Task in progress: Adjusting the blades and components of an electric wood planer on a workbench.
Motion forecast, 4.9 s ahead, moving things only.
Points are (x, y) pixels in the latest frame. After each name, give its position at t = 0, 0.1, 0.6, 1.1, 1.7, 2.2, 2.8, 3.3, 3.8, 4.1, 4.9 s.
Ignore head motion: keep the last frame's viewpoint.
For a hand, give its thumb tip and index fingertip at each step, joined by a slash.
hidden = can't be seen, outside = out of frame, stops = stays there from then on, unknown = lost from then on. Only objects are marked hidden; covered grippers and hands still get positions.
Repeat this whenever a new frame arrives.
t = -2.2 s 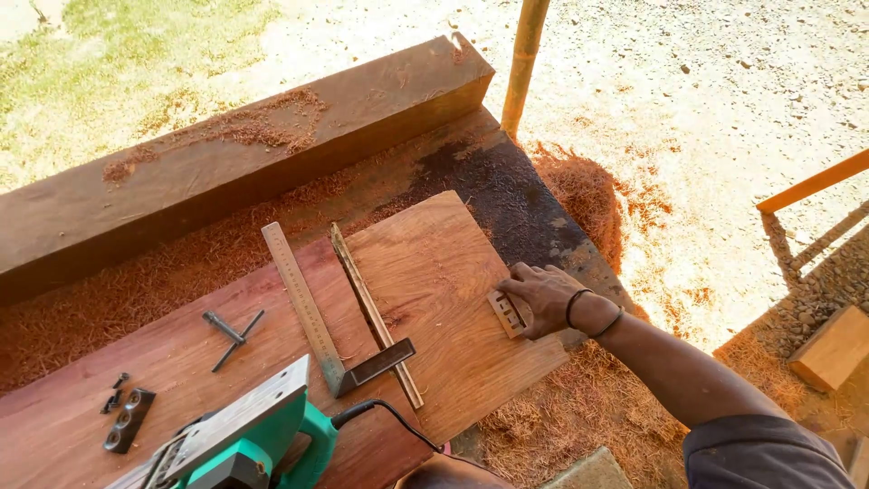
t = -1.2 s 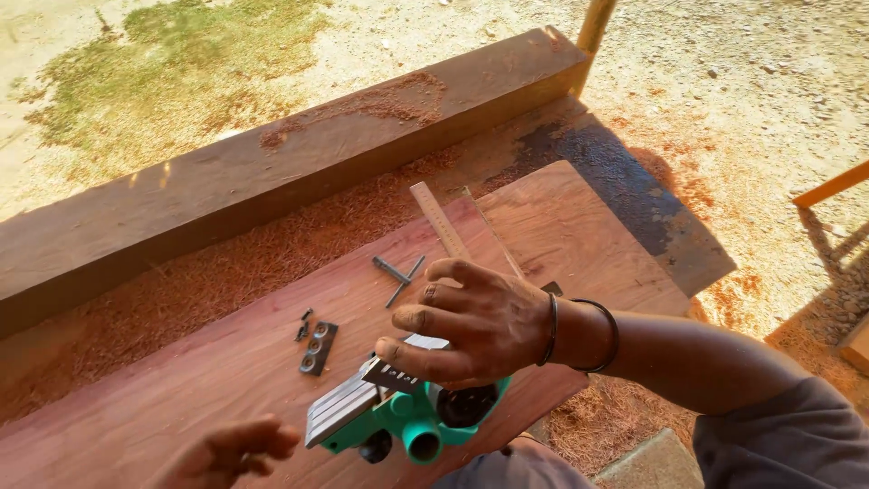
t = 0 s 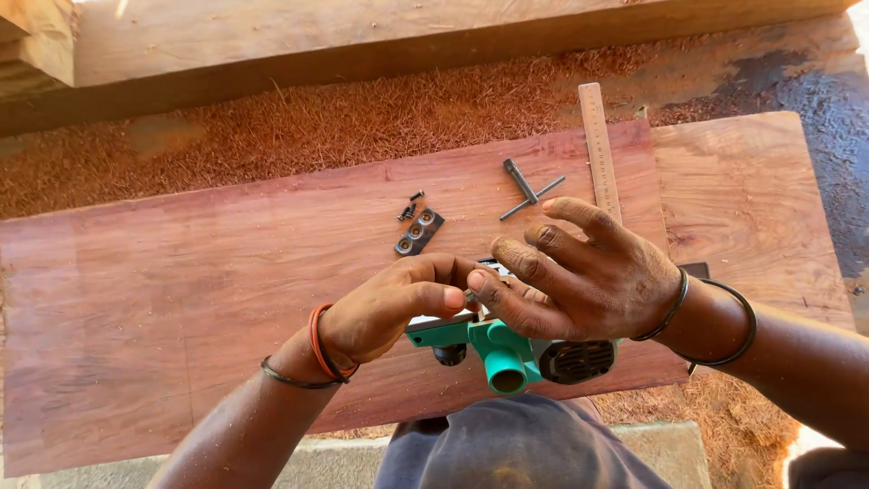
brass-colored slotted planer blade: (470, 296) (468, 298) (319, 273) (363, 263) (325, 237) (351, 221) (343, 219) stops
T-handle socket wrench: (525, 192) (525, 192) (525, 192) (525, 192) (525, 192) (539, 172) (512, 240) (508, 243) (514, 247) stops
green electric planer: (513, 341) (513, 341) (516, 309) (516, 294) (525, 287) (525, 287) (526, 291) stops
left hand: (456, 299)/(488, 289) (455, 305)/(486, 291) (294, 308)/(324, 249) (337, 284)/(373, 237) (330, 267)/(302, 214) (367, 247)/(332, 195) (472, 324)/(478, 278) (470, 319)/(477, 280) (474, 318)/(479, 284) (473, 318)/(477, 288) (460, 314)/(485, 287)
right hand: (502, 288)/(474, 278) (505, 289)/(473, 276) (530, 337)/(505, 301) (523, 315)/(492, 286) (536, 179)/(515, 160) (546, 177)/(548, 173) (504, 217)/(508, 206) (490, 231)/(495, 221) (494, 236)/(509, 228) (493, 247)/(507, 239) (495, 230)/(505, 217)

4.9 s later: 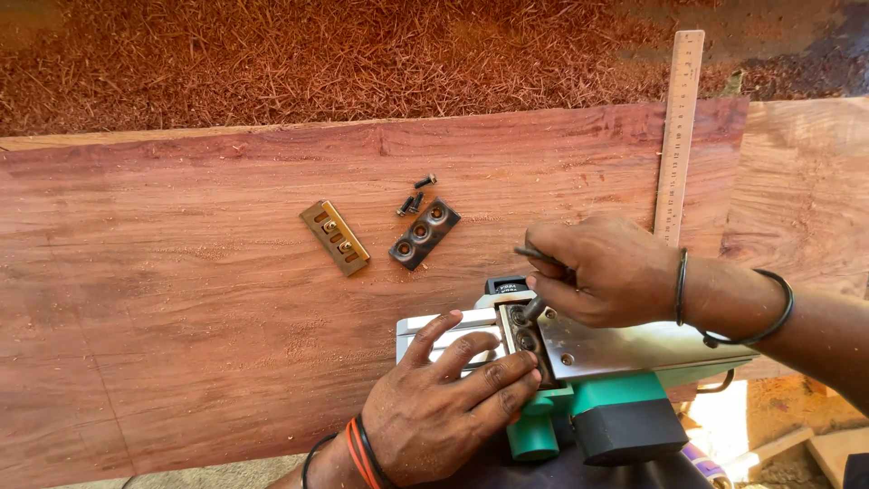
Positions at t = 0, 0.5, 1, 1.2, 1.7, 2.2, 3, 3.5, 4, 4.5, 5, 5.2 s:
T-handle socket wrench: (542, 288) (543, 309) (525, 314) (526, 312) (534, 299) (533, 301) (562, 313) (562, 321) (535, 302) (526, 294) (519, 291) (517, 291)
left hand: (503, 407)/(536, 376) (501, 412)/(531, 384) (496, 414)/(533, 383) (497, 416)/(534, 385) (495, 416)/(535, 383) (503, 416)/(535, 381) (526, 400)/(501, 308) (523, 394)/(503, 302) (523, 393)/(506, 308) (527, 389)/(504, 309) stops
right hand: (536, 279)/(551, 264) (541, 310)/(559, 297) (540, 335)/(566, 319) (538, 325)/(561, 308) (572, 334)/(560, 310) (549, 311)/(525, 297) (578, 349)/(533, 314) (577, 362)/(529, 312) (547, 319)/(529, 309) (534, 304)/(525, 303) (524, 293)/(534, 299) (518, 286)/(534, 295)

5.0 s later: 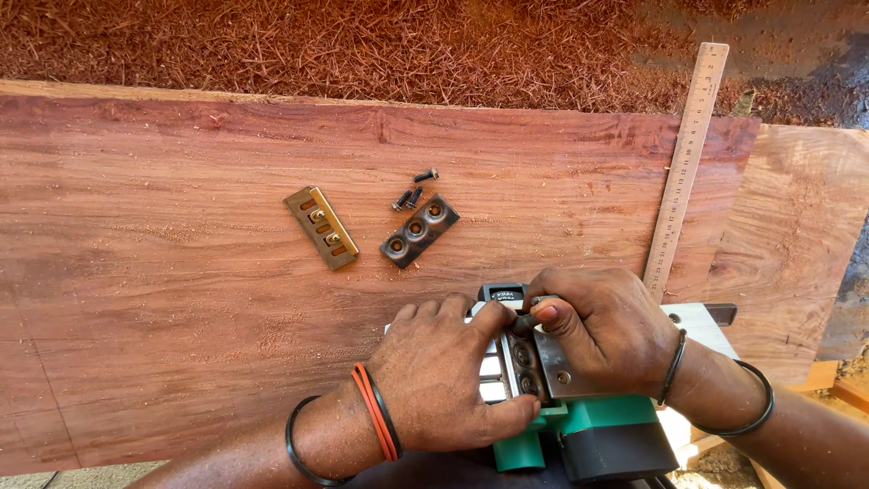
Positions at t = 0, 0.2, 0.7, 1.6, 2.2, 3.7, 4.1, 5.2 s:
T-handle socket wrench: (532, 314) (531, 315) (532, 316) (536, 318) (578, 358) (567, 325) (575, 335) (543, 317)
right hand: (536, 315)/(537, 314) (531, 307)/(538, 310) (535, 301)/(541, 311) (538, 298)/(544, 306) (590, 382)/(550, 352) (575, 344)/(540, 322) (587, 361)/(542, 333) (556, 292)/(545, 314)

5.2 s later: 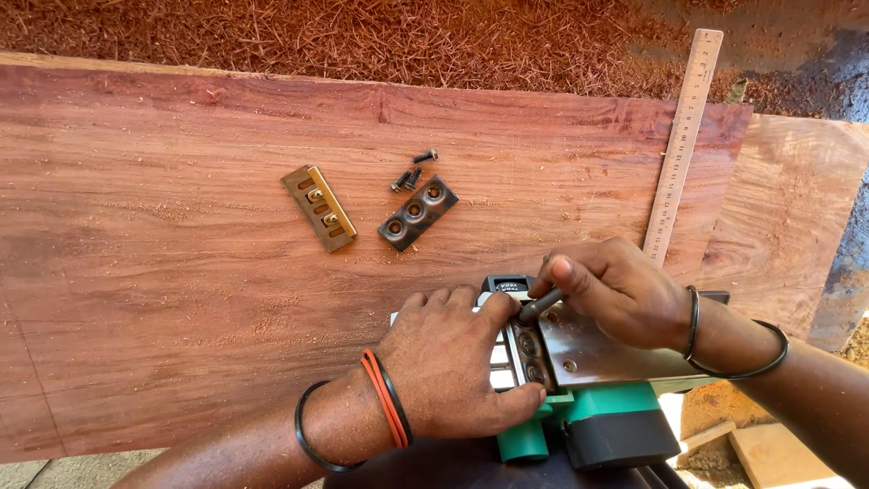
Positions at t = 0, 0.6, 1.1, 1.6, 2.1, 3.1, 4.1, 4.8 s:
T-handle socket wrench: (542, 303) (584, 307) (594, 306) (594, 304) (593, 308) (616, 344) (573, 318) (568, 316)
green electric planer: (572, 376) (575, 368) (582, 363) stops
left hand: (534, 398)/(503, 312) (541, 389)/(507, 310) (549, 386)/(511, 308) (548, 383)/(509, 304) (547, 387)/(508, 307) (544, 386)/(503, 311) stops
right hand: (555, 277)/(543, 301) (596, 348)/(548, 307) (614, 347)/(551, 307) (593, 338)/(545, 304) (600, 348)/(545, 302) (636, 384)/(553, 329) (593, 334)/(552, 322) (581, 326)/(554, 313)

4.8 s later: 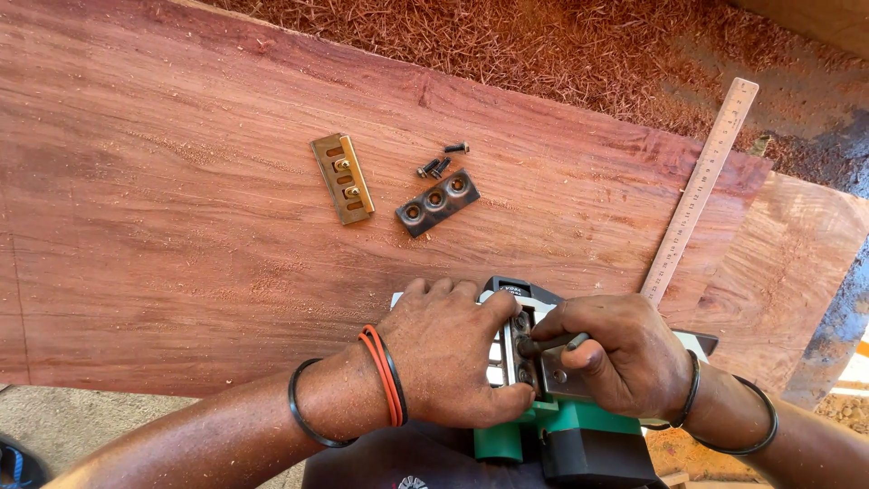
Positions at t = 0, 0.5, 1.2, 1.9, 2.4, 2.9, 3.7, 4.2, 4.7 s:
T-handle socket wrench: (559, 342) (609, 401) (608, 410) (604, 405) (597, 354) (769, 250) (767, 276) stops
metal try square: (695, 198) (695, 198) (695, 198) (695, 198) (695, 198) (695, 198) (724, 177) (739, 166) outside
green electric planer: (559, 387) (559, 390) (557, 387) (556, 384) (559, 372) (578, 361) (595, 344) (585, 348) (579, 356)
left hand: (522, 399)/(492, 320) (523, 399)/(502, 313) (517, 398)/(499, 313) (516, 397)/(499, 308) (529, 404)/(510, 295) (517, 415)/(590, 348) (539, 395)/(589, 361) (529, 393)/(580, 359) (525, 405)/(550, 375)
right hand: (570, 355)/(544, 336) (625, 427)/(557, 367) (604, 429)/(547, 379) (593, 419)/(545, 375) (677, 407)/(605, 353) (785, 229)/(763, 240) (683, 232)/(701, 242) (664, 246)/(694, 258) (808, 282)/(802, 274)

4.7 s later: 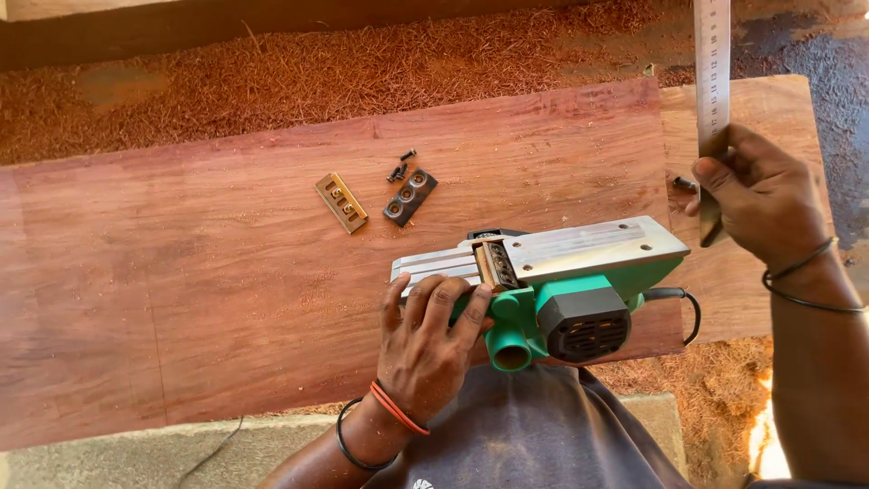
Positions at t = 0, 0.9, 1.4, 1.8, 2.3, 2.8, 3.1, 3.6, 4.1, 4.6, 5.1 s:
metal try square: (713, 109) (552, 165) (699, 125) (690, 116) (531, 178) (489, 202) (480, 212) stops
green electric planer: (540, 289) (530, 291) (536, 312) (525, 296) (505, 290) (483, 279) stops
left hand: (486, 324)/(486, 285) (469, 330)/(474, 288) (728, 297)/(640, 218) (591, 320)/(494, 233) (450, 320)/(438, 289) (434, 312)/(426, 277) stops
right hand: (703, 160)/(698, 157) (592, 184)/(583, 164) (737, 180)/(734, 151) (735, 172)/(730, 138) (585, 192)/(573, 169) (545, 206)/(532, 184) (541, 212)/(528, 192) stops

